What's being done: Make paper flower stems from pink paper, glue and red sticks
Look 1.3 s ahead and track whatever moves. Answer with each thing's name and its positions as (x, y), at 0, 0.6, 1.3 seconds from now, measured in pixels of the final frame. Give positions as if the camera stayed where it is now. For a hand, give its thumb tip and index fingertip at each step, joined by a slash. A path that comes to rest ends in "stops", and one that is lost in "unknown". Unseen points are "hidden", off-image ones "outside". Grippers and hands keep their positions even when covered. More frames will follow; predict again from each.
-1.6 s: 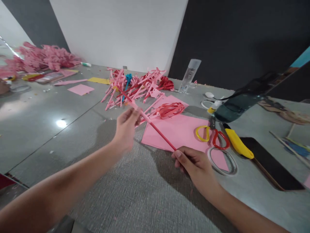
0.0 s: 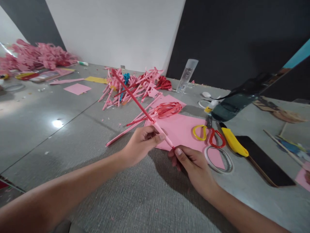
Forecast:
red stick: (143, 110) (150, 127) (139, 125)
short pink paper sleeve with frilled tip: (163, 133) (130, 107) (88, 94)
left hand: (166, 134)/(165, 137) (134, 102)/(130, 113) (84, 83)/(93, 99)
right hand: (174, 147)/(169, 157) (172, 149)/(172, 160) (172, 150)/(175, 161)

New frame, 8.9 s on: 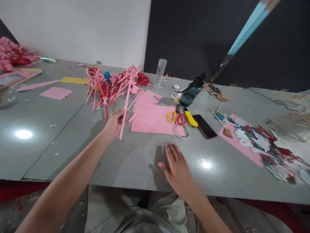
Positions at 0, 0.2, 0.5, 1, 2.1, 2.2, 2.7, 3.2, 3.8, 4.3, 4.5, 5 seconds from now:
short pink paper sleeve with frilled tip: hidden hidden (117, 112) hidden (119, 101) (121, 100) (130, 106) (127, 114) (131, 116) (131, 115) (129, 113) (128, 111)
long pink paper stick: (126, 107) (127, 107) (150, 113) (172, 123) (182, 123) (180, 123) (178, 123) (182, 124) (180, 125) (180, 125) (179, 125) (170, 127)
left hand: (126, 110)/(127, 114) (127, 111)/(128, 115) (140, 128)/(141, 128) (126, 115)/(129, 111) (119, 106)/(120, 110) (124, 105)/(124, 109) (133, 112)/(131, 114) (136, 119)/(136, 118) (134, 114)/(136, 116) (133, 113)/(133, 117) (130, 110)/(130, 115) (128, 105)/(125, 114)

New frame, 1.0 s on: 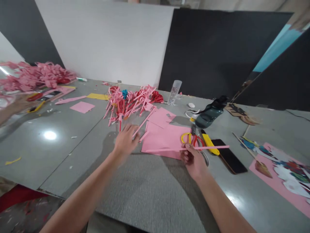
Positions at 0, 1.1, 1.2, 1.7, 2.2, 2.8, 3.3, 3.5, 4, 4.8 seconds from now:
short pink paper sleeve with frilled tip: hidden (133, 121) (135, 121) (143, 127) (139, 135) (143, 136) (143, 135) (141, 133) stops
long pink paper stick: (186, 149) (199, 152) (197, 152) (195, 151) (200, 153) (196, 153) (197, 152) (196, 152) (185, 155) (185, 154)
left hand: (138, 134)/(141, 130) (133, 125)/(133, 129) (137, 126)/(136, 129) (146, 133)/(143, 134) (148, 140)/(147, 138) (146, 134)/(148, 137) (145, 134)/(145, 137) (142, 129)/(142, 134) (141, 124)/(137, 132) (140, 125)/(139, 132)
right hand: (186, 144)/(184, 147) (193, 145)/(190, 145) (192, 146)/(189, 146) (188, 145)/(187, 145) (193, 147)/(191, 148) (192, 147)/(189, 148) (199, 146)/(195, 150) (196, 148)/(193, 149) (186, 151)/(183, 150) (184, 149)/(181, 148)

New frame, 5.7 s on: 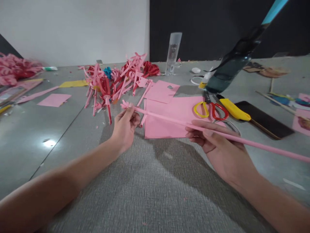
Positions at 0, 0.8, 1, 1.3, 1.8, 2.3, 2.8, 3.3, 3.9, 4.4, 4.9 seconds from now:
short pink paper sleeve with frilled tip: (133, 108) (126, 102) (126, 101) (111, 78) hidden hidden (156, 85) (162, 94) (169, 38) outside (205, 21)
long pink paper stick: (206, 131) (198, 129) (197, 125) (195, 114) (249, 110) (214, 127) (212, 135) (224, 149) (224, 130) (247, 129) (236, 137)
left hand: (134, 103)/(134, 113) (133, 100)/(137, 107) (131, 98)/(135, 106) (122, 73)/(128, 84) unknown
right hand: (203, 128)/(197, 122) (197, 125)/(191, 120) (198, 124)/(188, 123) (207, 144)/(200, 130) (220, 131)/(211, 125) (210, 136)/(201, 133) (209, 141)/(202, 150) (216, 147)/(205, 164) (232, 131)/(218, 153) (253, 126)/(240, 150) (238, 129)/(226, 144)

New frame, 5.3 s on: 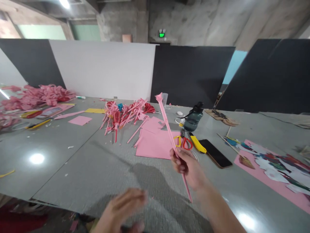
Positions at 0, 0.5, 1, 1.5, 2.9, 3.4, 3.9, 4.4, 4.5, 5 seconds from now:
short pink paper sleeve with frilled tip: (161, 106) (151, 111) (157, 121) (157, 118) (149, 114) (154, 123) (152, 120) (147, 130) stops
long pink paper stick: (174, 147) (175, 141) (175, 143) (174, 142) (169, 143) (170, 145) (170, 144) (166, 146) stops
left hand: (139, 222)/(148, 202) (142, 101)/(149, 103) (153, 115)/(158, 107) (150, 115)/(154, 110) (142, 109)/(147, 109) (147, 105)/(152, 114) (155, 117)/(154, 118) (143, 106)/(137, 119) (142, 107)/(136, 120) (142, 104)/(138, 119)
right hand: (176, 148)/(173, 155) (177, 147)/(177, 147) (177, 147)/(179, 147) (178, 148)/(179, 148) (174, 149)/(172, 147) (175, 150)/(173, 149) (175, 150)/(175, 148) (171, 151)/(169, 151) (171, 152)/(169, 154) (168, 153)/(172, 162)

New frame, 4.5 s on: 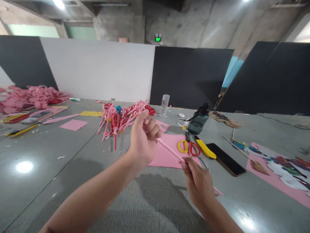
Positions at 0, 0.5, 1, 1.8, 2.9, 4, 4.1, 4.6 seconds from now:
short pink paper sleeve with frilled tip: (158, 140) (156, 137) (162, 140) (164, 146) (203, 104) (190, 117) (191, 118) (205, 123)
long pink paper stick: (180, 159) (178, 159) (183, 171) (181, 168) (208, 155) (206, 182) (203, 182) (185, 176)
left hand: (151, 109)/(143, 126) (149, 106)/(144, 123) (161, 104)/(154, 124) (158, 114)/(149, 129) (132, 100)/(155, 98) outside/(145, 213) outside/(146, 222) (156, 192)/(158, 172)
right hand: (182, 162)/(179, 163) (180, 163)/(184, 174) (184, 171)/(177, 180) (183, 171)/(180, 183) (207, 153)/(201, 162) (200, 157)/(198, 161) (199, 158)/(195, 159) (189, 162)/(185, 158)

